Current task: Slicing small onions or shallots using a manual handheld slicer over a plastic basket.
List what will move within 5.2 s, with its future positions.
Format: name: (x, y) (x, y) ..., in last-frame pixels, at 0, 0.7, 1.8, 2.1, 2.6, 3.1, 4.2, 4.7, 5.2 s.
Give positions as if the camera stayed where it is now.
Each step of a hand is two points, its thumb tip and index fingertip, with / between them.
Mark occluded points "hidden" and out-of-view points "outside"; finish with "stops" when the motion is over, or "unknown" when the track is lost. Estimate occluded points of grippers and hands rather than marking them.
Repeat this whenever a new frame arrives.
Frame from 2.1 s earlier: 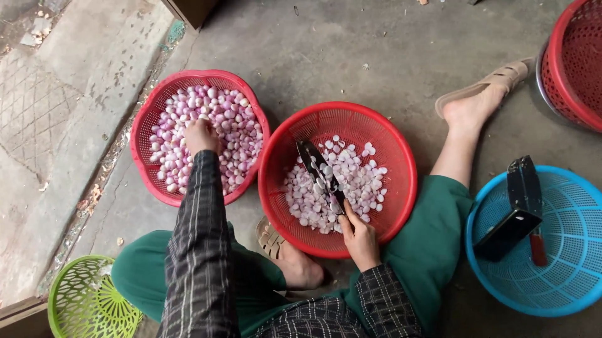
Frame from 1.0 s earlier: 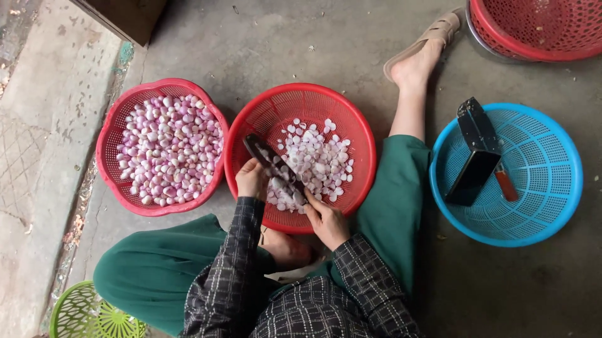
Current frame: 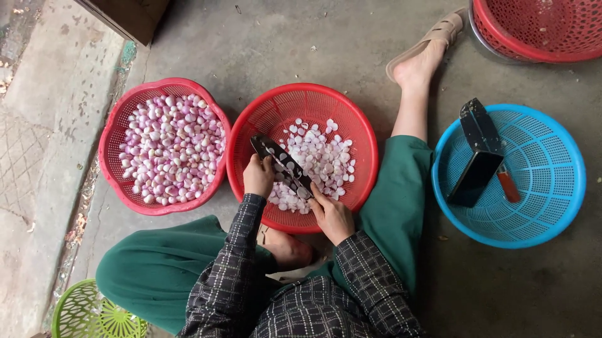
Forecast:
black handheld slicer with wooden handle: (282, 166) (283, 166) (282, 169) (280, 170) (297, 161) (280, 163) (286, 162) (284, 166) (283, 166)
left hand: (270, 157)/(265, 163) (273, 160)/(261, 148) (272, 156)/(265, 154) (275, 159)/(269, 158) (217, 138)/(214, 134) (266, 160)/(263, 155) (261, 153)/(270, 158) (269, 152)/(267, 150) (272, 158)/(265, 154)

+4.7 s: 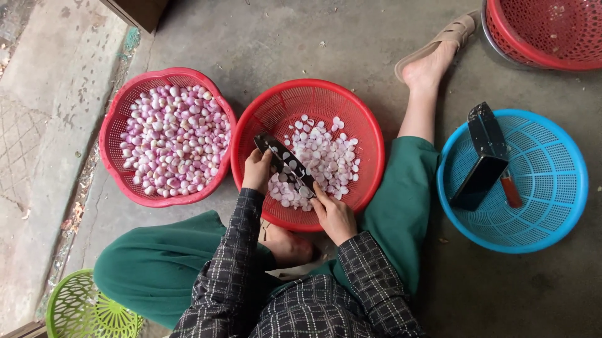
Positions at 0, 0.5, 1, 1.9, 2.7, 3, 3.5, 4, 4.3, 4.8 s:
left hand: (270, 149)/(268, 147) (273, 155)/(266, 151) (277, 151)/(269, 144) (220, 151)/(220, 146) (268, 166)/(268, 162) (265, 165)/(265, 165) (264, 159)/(268, 162) (269, 161)/(268, 162) (268, 156)/(267, 154) (271, 160)/(262, 152)
right hand: (313, 202)/(314, 184) (312, 202)/(313, 183) (317, 200)/(317, 184) (313, 200)/(311, 196) (317, 208)/(313, 191) stops

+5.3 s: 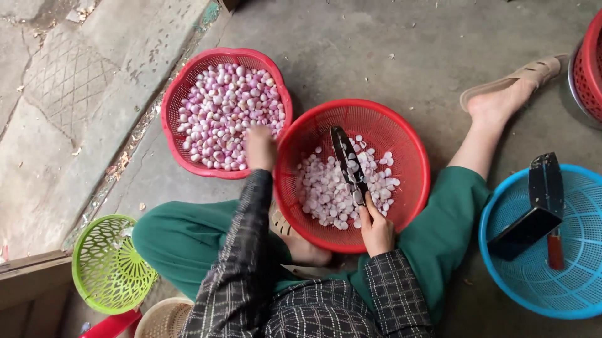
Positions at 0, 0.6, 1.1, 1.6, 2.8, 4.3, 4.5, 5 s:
black handheld slicer with wooden handle: (350, 166) (336, 164) (325, 167) (334, 162) (331, 167) stops
small peeled shallot: hidden (287, 139) (305, 152) (324, 164) hidden hidden hidden hidden
left hand: (269, 141)/(270, 135) (283, 136)/(283, 136) (311, 155)/(307, 156) (323, 164)/(322, 164) (318, 155)/(314, 150) (310, 159)/(310, 157) (311, 162)/(311, 162) (313, 157)/(311, 159)
right hand: (361, 210)/(367, 194) (352, 210)/(355, 195) stops

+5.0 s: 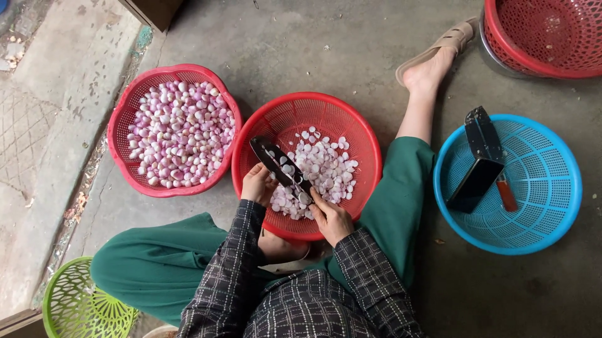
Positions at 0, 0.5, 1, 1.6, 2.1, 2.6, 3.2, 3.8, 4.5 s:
black handheld slicer with wooden handle: (281, 167) (285, 167) (286, 168) (284, 170) (285, 170) (289, 168) (297, 166) (280, 170) (279, 172)
left hand: (269, 163)/(267, 165) (275, 162)/(275, 165) (269, 155)/(274, 161) (269, 160)/(269, 164) (269, 162)/(266, 161) (283, 162)/(271, 154) (187, 155)/(180, 154) (267, 164)/(266, 158) (264, 164)/(264, 163)
right hand: (312, 208)/(311, 191) (314, 208)/(312, 190) (314, 207)/(313, 189) (314, 207)/(313, 188) (313, 208)/(312, 189) (317, 209)/(316, 192) (322, 204)/(323, 188) (309, 208)/(306, 195) (308, 212)/(306, 197)

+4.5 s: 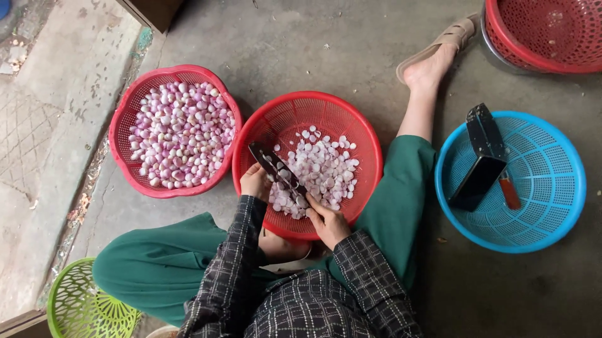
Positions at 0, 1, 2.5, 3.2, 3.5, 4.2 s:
black handheld slicer with wooden handle: (278, 173) (285, 170) (305, 164) (281, 171) (287, 164) (287, 168)
left hand: (264, 165)/(264, 164) (271, 157)/(274, 157) (200, 150)/(199, 151) (273, 170)/(271, 169) (283, 174)/(281, 174) (278, 166)/(278, 165)
right hand: (309, 212)/(307, 197) (313, 208)/(312, 190) (325, 203)/(328, 188) (313, 209)/(311, 192) stops

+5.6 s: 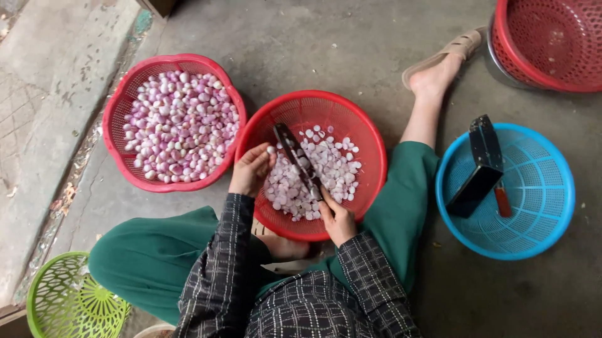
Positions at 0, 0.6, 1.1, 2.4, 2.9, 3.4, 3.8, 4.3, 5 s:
black handheld slicer with wooden handle: (299, 160) (299, 158) (293, 165) (294, 168) (300, 168) (291, 163) (288, 167) (287, 169) (295, 165)
small peeled shallot: (271, 149) (294, 167) hidden hidden hidden hidden hidden hidden hidden
left hand: (266, 153)/(266, 145) (291, 170)/(291, 167) (282, 158)/(282, 159) (284, 157)/(282, 156) (206, 156)/(204, 155) (279, 160)/(280, 156) (276, 162)/(274, 161) (277, 158)/(276, 159) (281, 160)/(279, 163)

